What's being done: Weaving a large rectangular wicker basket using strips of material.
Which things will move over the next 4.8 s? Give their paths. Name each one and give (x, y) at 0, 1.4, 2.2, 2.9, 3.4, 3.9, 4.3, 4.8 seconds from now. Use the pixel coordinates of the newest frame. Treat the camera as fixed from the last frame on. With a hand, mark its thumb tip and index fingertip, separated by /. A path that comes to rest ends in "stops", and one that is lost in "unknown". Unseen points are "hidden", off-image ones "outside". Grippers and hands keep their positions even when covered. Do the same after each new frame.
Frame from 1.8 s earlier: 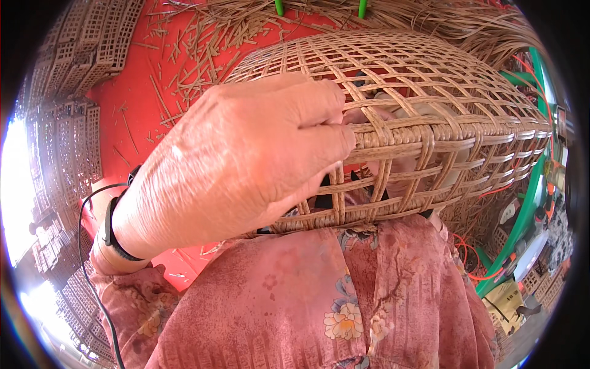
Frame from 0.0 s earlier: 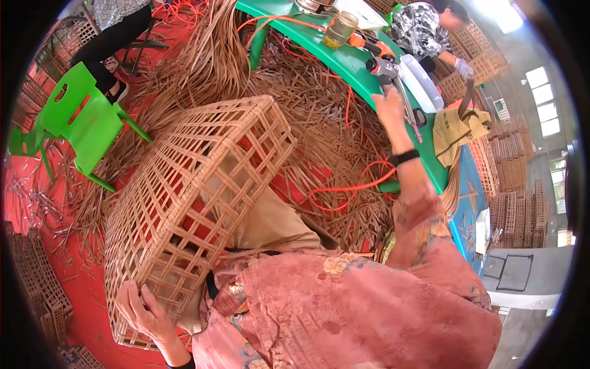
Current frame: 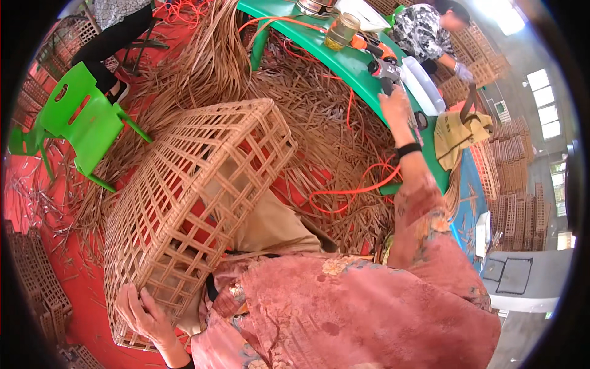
large rectangular wicker basket: (194, 205) (131, 276) (124, 284) (123, 286) (121, 285) (133, 269) (175, 218) (185, 210)
gray pneumatic staple gun: (389, 77) (121, 217) (106, 239) (105, 239) (107, 236) (119, 179) (308, 112) (367, 88)
left hand: (139, 293)/(130, 286) (156, 296)/(142, 289) (160, 296)/(145, 290) (155, 295)/(148, 295) (156, 293)/(146, 298) (158, 289)/(132, 279) (150, 282)/(135, 271) (144, 286)/(127, 277)
right hand: (380, 93)/(395, 86) (151, 227)/(143, 171) (111, 231)/(117, 188) (112, 230)/(121, 191) (109, 223)/(120, 185) (132, 200)/(143, 152) (341, 135)/(320, 76) (356, 92)/(371, 79)

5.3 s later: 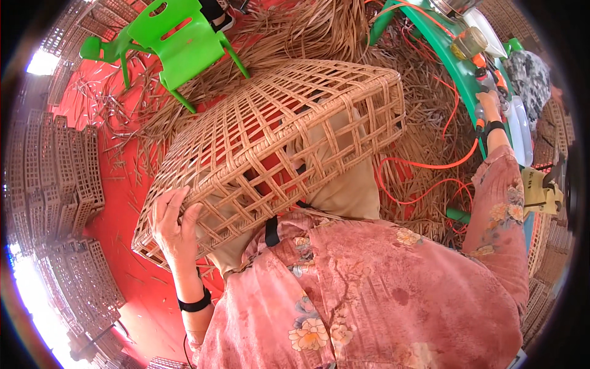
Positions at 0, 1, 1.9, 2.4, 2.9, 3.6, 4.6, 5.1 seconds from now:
large rectangular wicker basket: (272, 152) (190, 66) (169, 60) (184, 52) (181, 59) (175, 59) (180, 53) (172, 56)
gray pneumatic staple gun: (485, 92) (495, 105) stops
long tan wicker strip: hidden (253, 128) (234, 94) outside (241, 90) (226, 52) (305, 32) (228, 49)
left hand: (199, 204)/(184, 190) (134, 56)/(118, 51) (128, 33)/(119, 35) (138, 24)/(130, 26) (135, 33)/(126, 34) (131, 40)/(125, 34) (132, 42)/(128, 35) (125, 41)/(116, 42)
right hand: (478, 94)/(486, 95) (290, 51)/(292, 47) (215, 78)/(206, 108) unknown

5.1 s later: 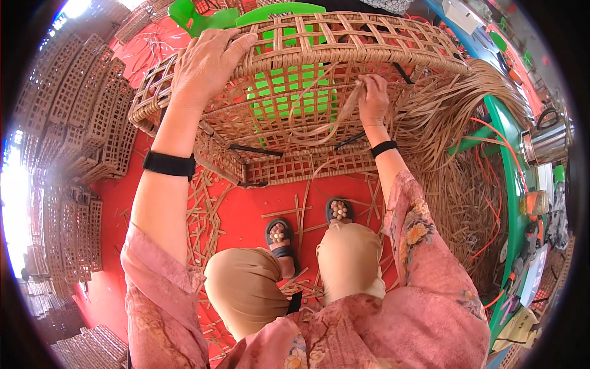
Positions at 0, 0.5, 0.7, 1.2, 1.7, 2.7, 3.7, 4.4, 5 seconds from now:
large rectangular wicker basket: (295, 97) (295, 96) (296, 99) (292, 98) (290, 101) (285, 102) (288, 103) (291, 102) (290, 107)
long tan wicker strip: (343, 113) (335, 103) (337, 108) (332, 107) (337, 108) (333, 100) (352, 116) (333, 115) (337, 115)
left hand: (248, 40)/(229, 30) (236, 44)/(244, 29) (232, 47)/(244, 29) (240, 48)/(254, 33) (258, 34)/(231, 16) (255, 37)/(229, 31) (250, 33)/(232, 32) (261, 25)/(246, 29) (266, 30)/(250, 33)
right hand: (363, 83)/(364, 79) (358, 90)/(356, 85) (358, 90)/(357, 87) (360, 89)/(359, 88) (356, 89)/(359, 87) (358, 97)/(365, 96) (367, 134)/(370, 129) (347, 122)/(342, 116) (340, 121)/(339, 119)

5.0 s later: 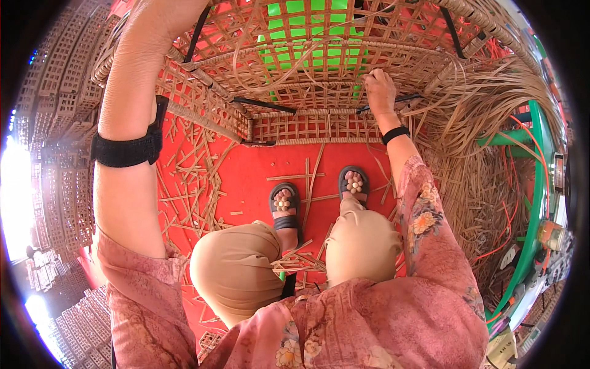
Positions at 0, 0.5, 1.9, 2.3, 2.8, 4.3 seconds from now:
large rectangular wicker basket: (309, 55) (316, 56) (294, 58) (299, 57) (310, 58) (328, 39)
long tan wicker strip: (364, 74) (364, 82) (352, 89) (355, 91) (362, 94) (392, 149)
right hand: (366, 81)/(365, 79) (364, 91)/(365, 79) (357, 103)/(355, 93) (355, 104)/(354, 92) (367, 108)/(366, 92) (380, 215)/(380, 210)

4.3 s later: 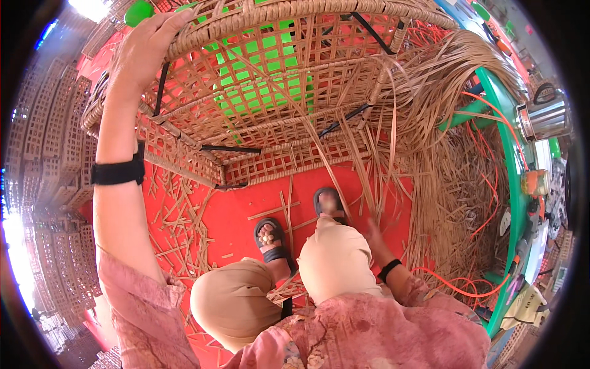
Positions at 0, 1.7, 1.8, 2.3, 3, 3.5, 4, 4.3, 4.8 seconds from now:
large rectangular wicker basket: (263, 83) (262, 90) (266, 88) (275, 91) (243, 88) (200, 96) (220, 102) (260, 89) (253, 74)
long tan wicker strip: (355, 161) (362, 174) (361, 169) (345, 147) (334, 127) (323, 156) (324, 171) (301, 122) (281, 124)
left hand: (176, 21)/(175, 16) (168, 29)/(164, 25) (171, 30)/(165, 26) (196, 66)/(177, 14) (99, 110)/(96, 74) (73, 158)/(63, 139) (109, 102)/(105, 67) (183, 33)/(196, 6) (176, 34)/(185, 5)
right hand: (361, 226)/(360, 221) (374, 257)/(375, 256) (373, 259)/(375, 259) (344, 160)/(356, 149) (329, 111)/(335, 116) (395, 292)/(394, 279) (376, 215)/(380, 209) (308, 149)/(313, 139) (284, 135)/(282, 142)

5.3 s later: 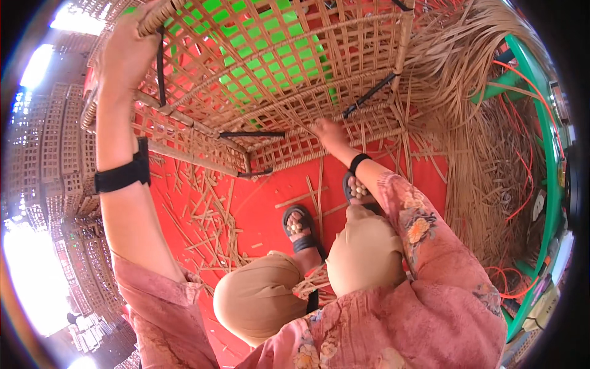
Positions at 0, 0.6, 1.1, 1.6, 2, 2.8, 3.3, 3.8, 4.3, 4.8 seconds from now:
large rectangular wicker basket: (258, 74) (261, 89) (262, 94) (260, 95) (160, 93) (254, 161) (272, 145) (302, 192) (329, 264) (332, 303)
long tan wicker strip: (304, 125) (324, 136) (350, 133) (376, 128) outside (377, 149) (384, 268) outside (385, 287) (355, 295)
left hand: (153, 37)/(155, 7) (151, 34)/(158, 6) (146, 29)/(151, 11) (105, 95)/(94, 68) (121, 233)/(107, 229) (110, 202)/(98, 185) (120, 193)/(109, 172) (147, 247)/(123, 222) (197, 307)/(162, 293) (235, 337)/(200, 323)
right hand: (315, 127)/(317, 123) (321, 148)/(327, 142) (339, 153)/(341, 154) (360, 147)/(362, 150) outside (235, 208)/(219, 202) (442, 321)/(451, 303) outside (432, 334)/(434, 321) (365, 329)/(362, 315)

